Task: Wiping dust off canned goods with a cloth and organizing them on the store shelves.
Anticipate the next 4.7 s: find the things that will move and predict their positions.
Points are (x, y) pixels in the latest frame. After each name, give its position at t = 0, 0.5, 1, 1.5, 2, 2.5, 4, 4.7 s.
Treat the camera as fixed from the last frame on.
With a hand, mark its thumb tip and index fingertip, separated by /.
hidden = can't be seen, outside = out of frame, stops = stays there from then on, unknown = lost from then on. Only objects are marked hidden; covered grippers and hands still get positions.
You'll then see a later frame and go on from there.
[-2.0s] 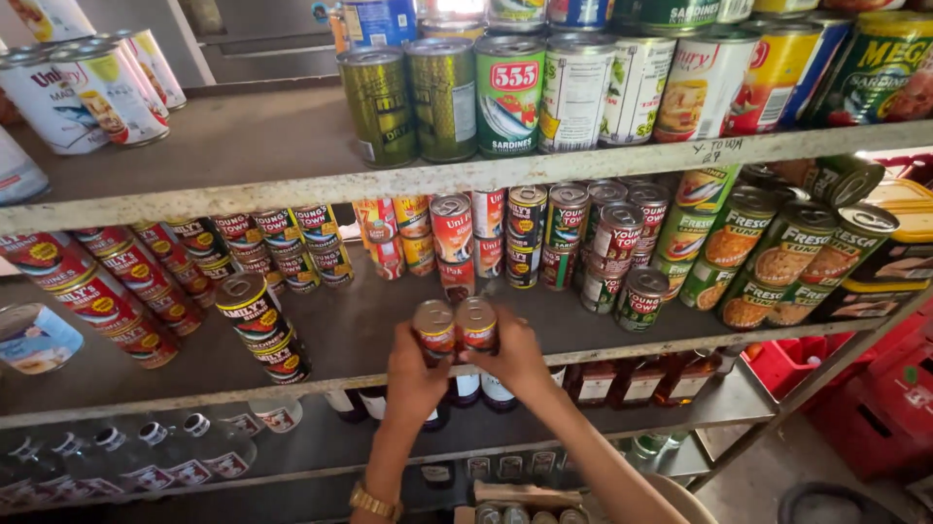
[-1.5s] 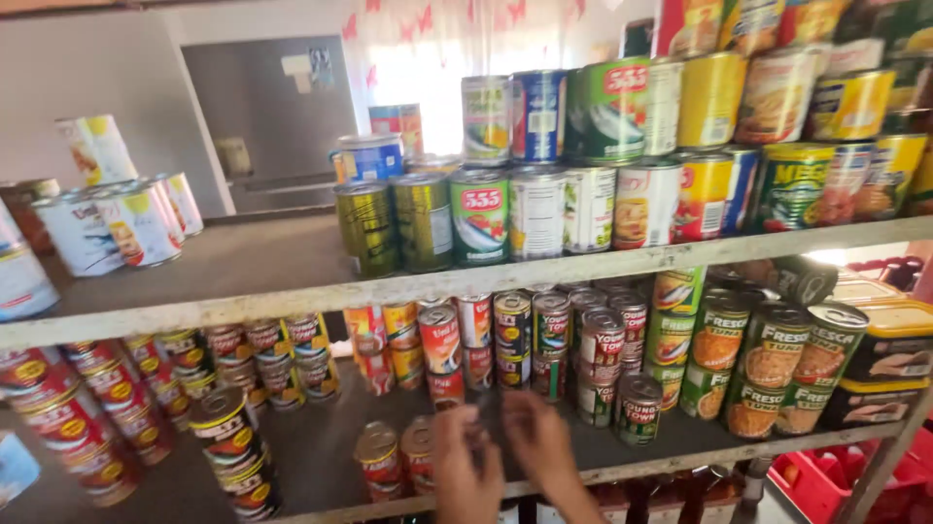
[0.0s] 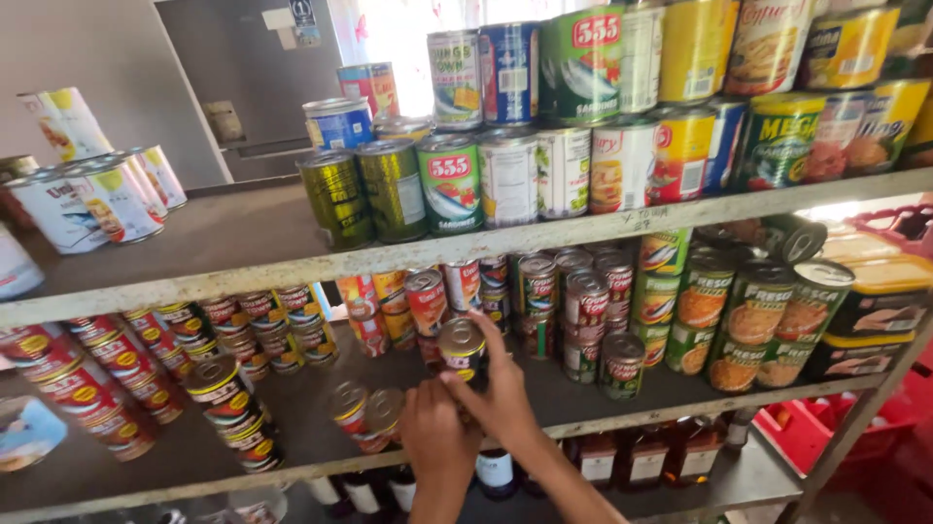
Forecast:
red Family's sardine can: (353, 416) (353, 416) (343, 407) outside outside hidden outside outside
stack of two black and yellow cans: (465, 364) (484, 355) (488, 369) stops
left hand: (467, 411)/(450, 389) (471, 408)/(443, 366) (404, 407)/(369, 378) outside outside outside outside outside
right hand: (444, 374)/(476, 313) (470, 379)/(500, 336) (415, 464)/(415, 438) outside outside outside outside outside

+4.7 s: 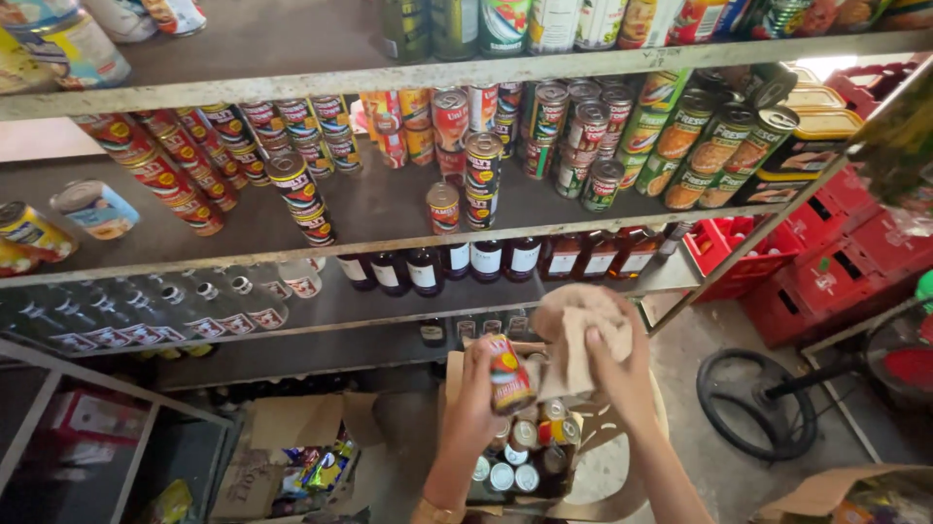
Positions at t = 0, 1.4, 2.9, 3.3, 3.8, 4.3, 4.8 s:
red Family's sardine can: (506, 374) (485, 377) (517, 393) (506, 376) (489, 349) (489, 358) (502, 382)
beige cloth: (580, 338) (551, 360) (524, 341) (507, 347) (510, 352) (510, 360) (527, 353)
left hand: (477, 340)/(497, 339) (462, 358)/(480, 353) (481, 354)/(508, 348) (468, 358)/(483, 349) (471, 357)/(493, 341) (463, 356)/(485, 345) (470, 361)/(490, 352)
right hand: (586, 335)/(601, 297) (548, 352)/(555, 318) (514, 342)/(514, 316) (493, 362)/(501, 323) (487, 370)/(507, 319) (497, 372)/(513, 326) (518, 358)/(516, 335)

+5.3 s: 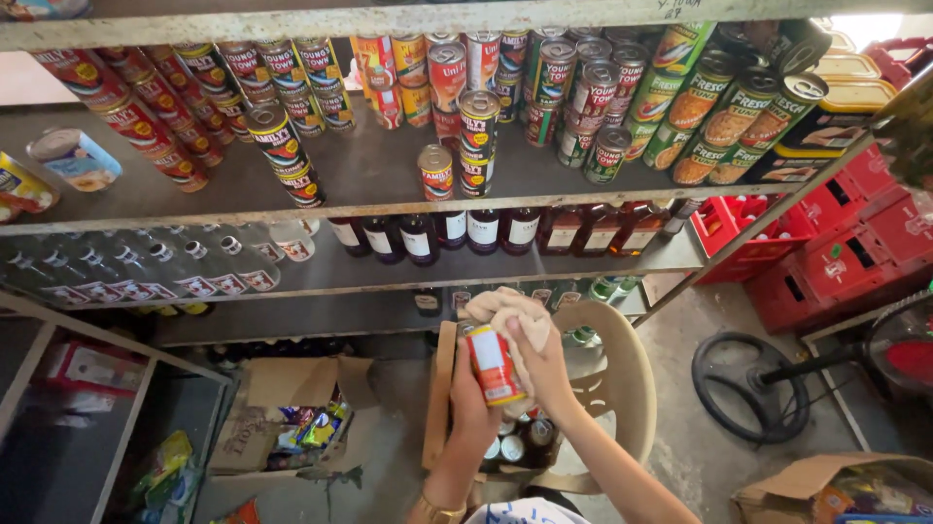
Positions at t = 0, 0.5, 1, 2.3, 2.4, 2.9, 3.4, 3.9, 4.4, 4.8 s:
red Family's sardine can: (494, 365) (504, 375) (510, 371) (483, 358) (483, 365) (473, 376) (466, 375) (466, 376) (463, 352) (464, 353)
beige cloth: (515, 317) (518, 317) (533, 320) (547, 355) (525, 360) (520, 350) (508, 342) (495, 351) (518, 363) (503, 360)
left hand: (460, 343)/(487, 336) (470, 339)/(501, 328) (486, 334)/(511, 343) (511, 376)/(489, 332) (509, 385)/(491, 333) (506, 392)/(487, 349) (507, 388)/(485, 348) (504, 396)/(481, 354) (435, 330)/(463, 327) (442, 343)/(467, 332)
right hand: (507, 324)/(501, 304) (511, 319)/(510, 306) (525, 320)/(520, 305) (532, 373)/(538, 308) (524, 387)/(509, 338) (519, 403)/(488, 366) (510, 400)/(480, 365) (508, 399)/(483, 370) (514, 389)/(515, 361) (493, 405)/(485, 370)

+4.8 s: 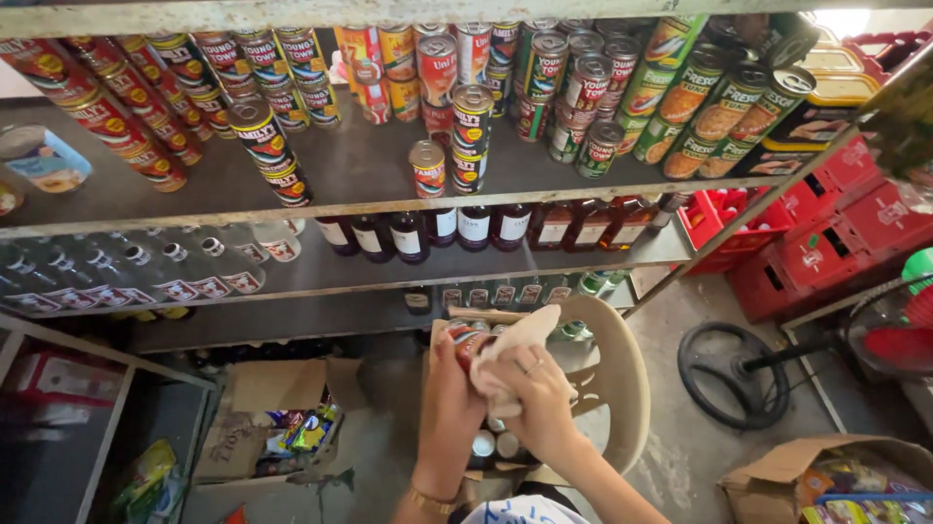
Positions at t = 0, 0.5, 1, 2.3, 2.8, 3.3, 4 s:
red Family's sardine can: (468, 346) (470, 346) (463, 340) (483, 357) hidden hidden (484, 401)
beige cloth: (510, 354) (530, 354) (519, 347) (496, 314) (491, 313) (481, 334) (504, 384)
left hand: (447, 337)/(471, 325) (441, 332)/(475, 326) (441, 327)/(468, 324) (452, 323)/(480, 315) (469, 346)/(481, 332) (464, 348)/(476, 325) (482, 370)/(495, 367)
right hand: (500, 399)/(492, 364) (513, 407)/(491, 372) (506, 399)/(479, 370) (494, 336)/(475, 329) (483, 356)/(466, 337) (476, 382)/(466, 344) (510, 394)/(508, 355)

